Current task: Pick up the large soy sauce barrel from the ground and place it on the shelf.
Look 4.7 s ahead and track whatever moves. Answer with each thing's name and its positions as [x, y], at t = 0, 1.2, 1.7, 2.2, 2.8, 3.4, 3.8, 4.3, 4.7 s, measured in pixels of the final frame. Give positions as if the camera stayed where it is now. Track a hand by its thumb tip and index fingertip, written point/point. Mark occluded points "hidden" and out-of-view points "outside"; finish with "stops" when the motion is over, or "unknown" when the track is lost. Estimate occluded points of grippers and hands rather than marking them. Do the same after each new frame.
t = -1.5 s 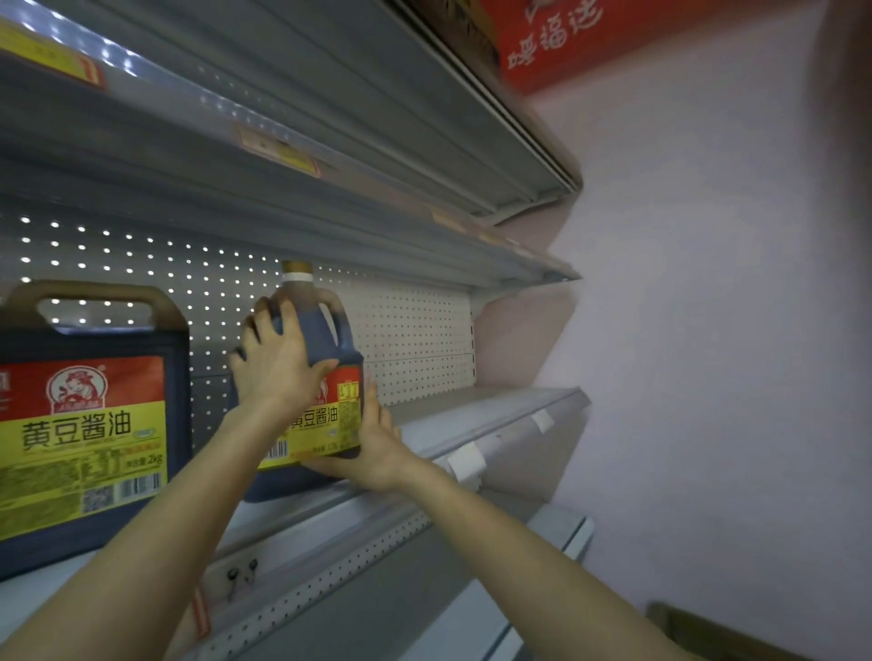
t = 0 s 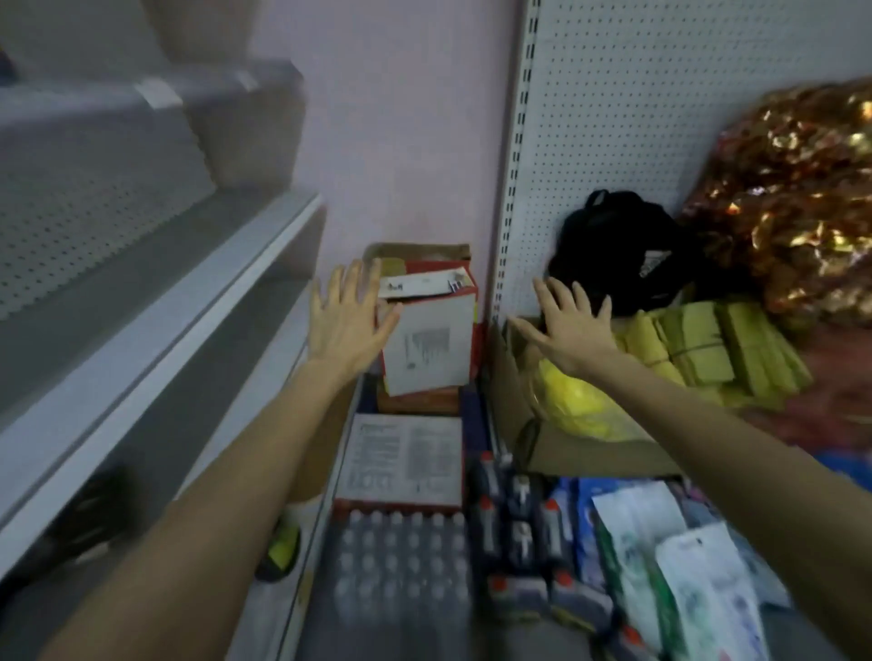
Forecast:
large red-capped dark jug: [632, 646] [632, 646] [632, 646] [642, 654] [648, 636] [634, 529] [609, 504] [590, 436] [542, 354]
left hand: [398, 302]/[371, 260] [542, 539]/[512, 529] [592, 611]/[564, 606] [584, 646]/[560, 633] [579, 609]/[557, 571] [612, 562]/[572, 494] [599, 534]/[563, 476] [591, 448]/[535, 404] [548, 374]/[486, 330]
right hand: [513, 315]/[538, 272] [642, 574]/[660, 559] [648, 660]/[671, 643] [640, 660]/[657, 660] [650, 638]/[657, 634] [640, 538]/[646, 531] [616, 491]/[620, 485] [600, 393]/[609, 375] [609, 325]/[561, 299]

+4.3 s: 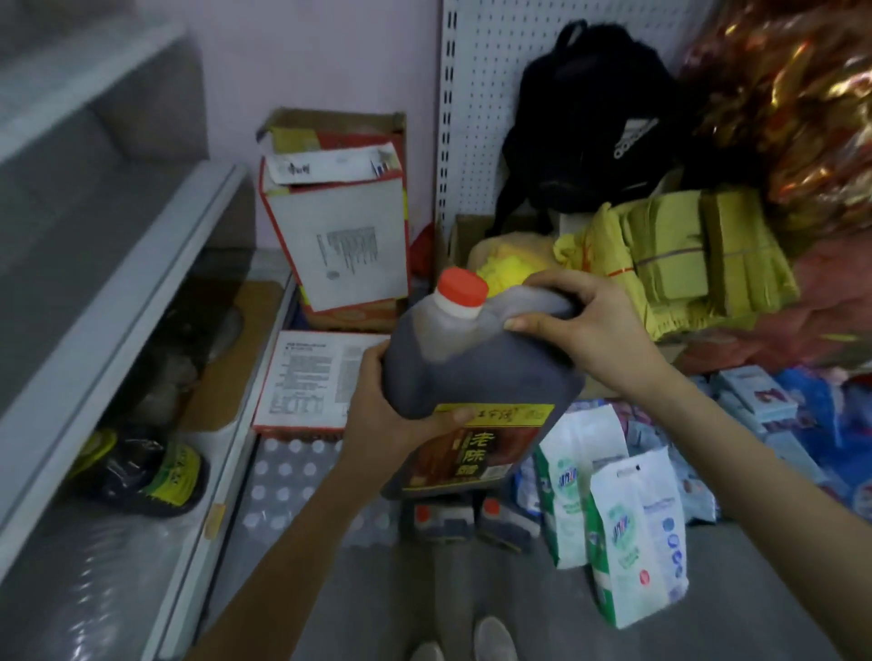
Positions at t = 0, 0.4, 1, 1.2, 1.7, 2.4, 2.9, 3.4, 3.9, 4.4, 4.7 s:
large red-capped dark jug: [477, 393] [326, 252] hidden hidden hidden hidden hidden hidden hidden hidden hidden
left hand: [465, 417]/[408, 339] [290, 305]/[215, 203] unknown
right hand: [496, 327]/[513, 297] [416, 173]/[414, 148] unknown

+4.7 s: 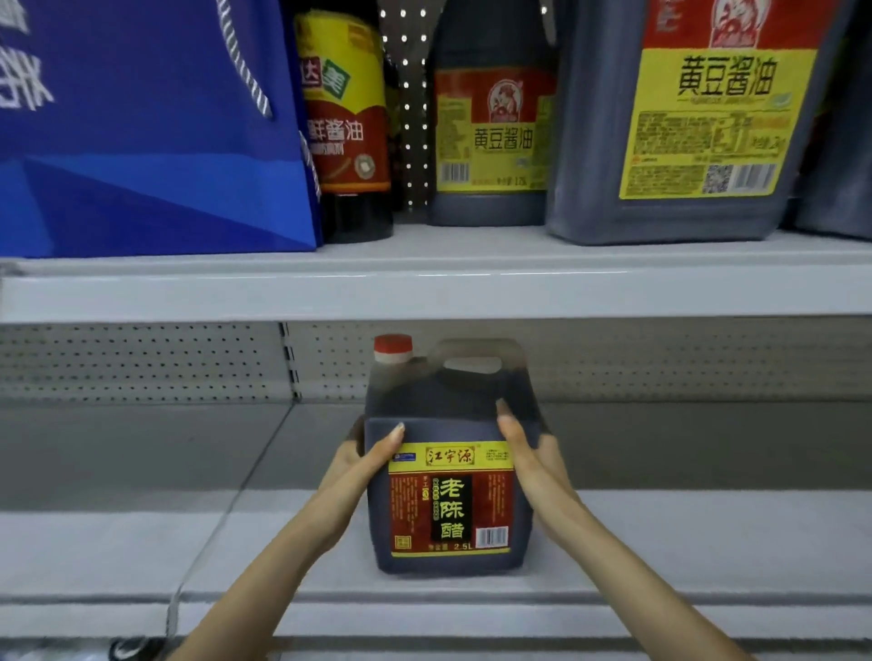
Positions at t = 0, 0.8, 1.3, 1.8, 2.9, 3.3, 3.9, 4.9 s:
large red-capped dark jug: [451, 461] [335, 425] [306, 427] [313, 471] hidden hidden hidden hidden
left hand: [415, 444]/[414, 446] [307, 420]/[329, 396] [315, 403]/[274, 346] [693, 537]/[667, 436] outside unknown
right hand: [495, 417]/[492, 448] [380, 399]/[411, 394] [431, 439]/[487, 411] outside unknown

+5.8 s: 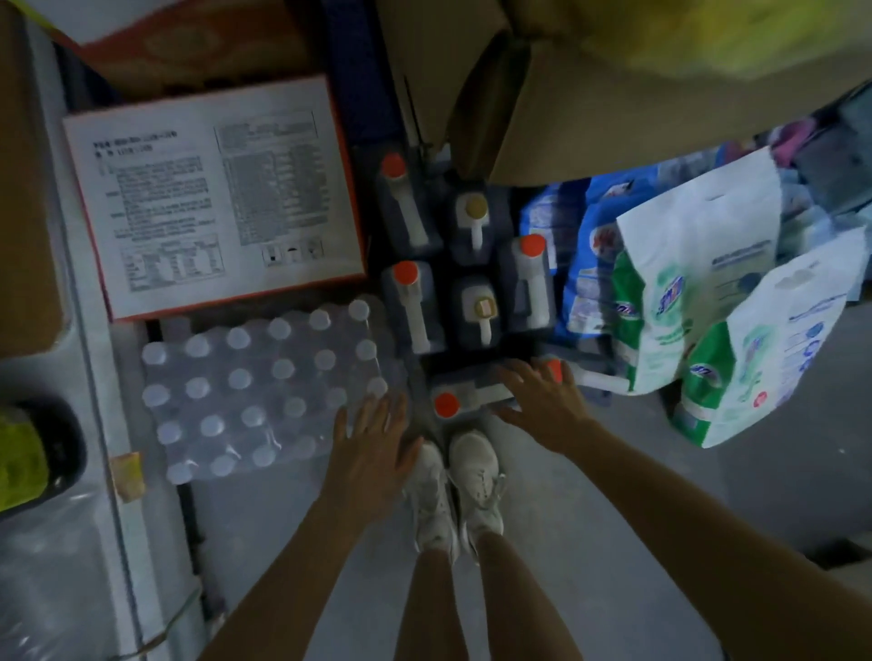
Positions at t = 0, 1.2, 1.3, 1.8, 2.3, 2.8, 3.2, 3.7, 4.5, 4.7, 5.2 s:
large red-capped dark jug: [470, 398] [467, 388] [462, 384] [428, 253] hidden hidden hidden hidden hidden hidden hidden
left hand: [416, 428]/[396, 425] [430, 477]/[372, 370] [442, 470]/[372, 344] [368, 402]/[217, 191] unknown
right hand: [488, 405]/[495, 361] [457, 415]/[473, 392] [454, 418]/[469, 383] unknown

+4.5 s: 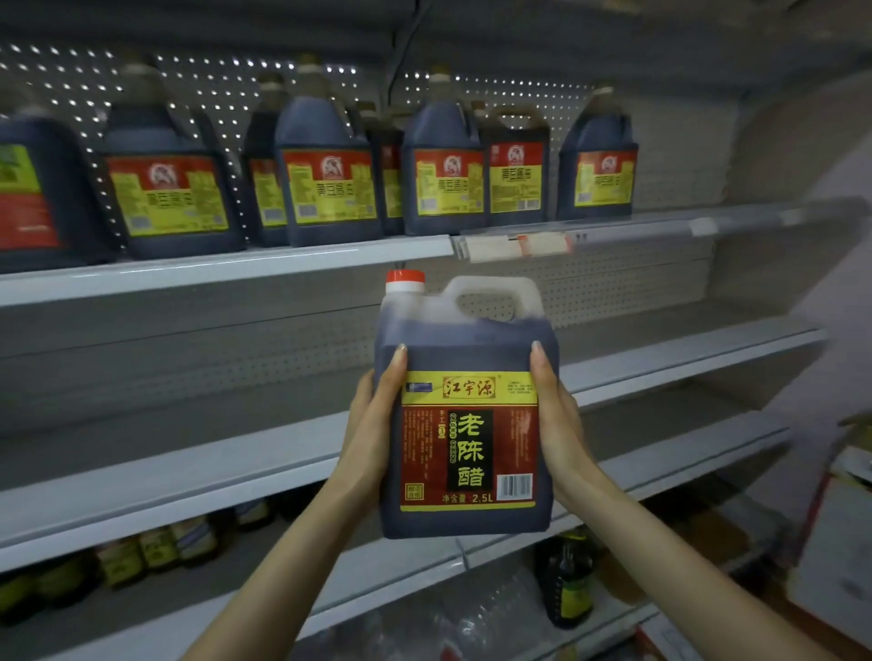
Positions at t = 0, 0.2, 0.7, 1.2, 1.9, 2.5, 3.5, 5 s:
large red-capped dark jug: [466, 412] [356, 425] [249, 436] [201, 419] [0, 453] outside outside outside
left hand: [410, 357]/[414, 370] [299, 375]/[319, 385] [197, 396]/[227, 416] [147, 384]/[177, 409] outside/[10, 427] outside outside outside
right hand: [532, 359]/[496, 373] [418, 373]/[396, 381] [294, 384]/[288, 402] [235, 370]/[233, 395] [53, 399]/[79, 420] outside/[7, 425] outside/[33, 411] [23, 432]/[92, 394]

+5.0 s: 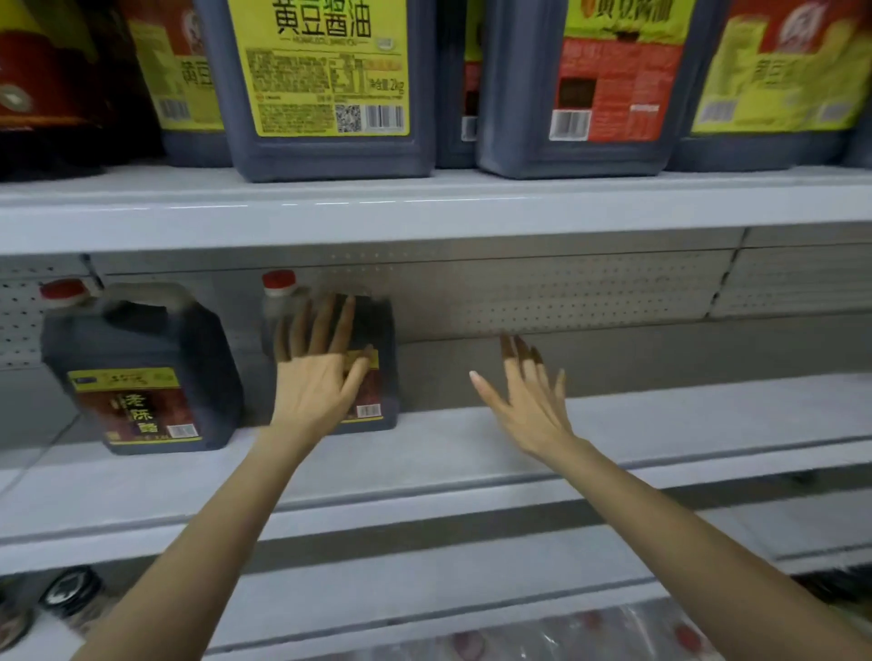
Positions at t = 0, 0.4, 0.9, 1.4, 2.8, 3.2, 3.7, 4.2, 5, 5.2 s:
left hand: [366, 350]/[347, 308] [584, 401]/[536, 338] [751, 398]/[712, 337] outside outside outside outside outside outside outside
right hand: [476, 377]/[506, 334] [738, 461]/[773, 400] outside outside unknown

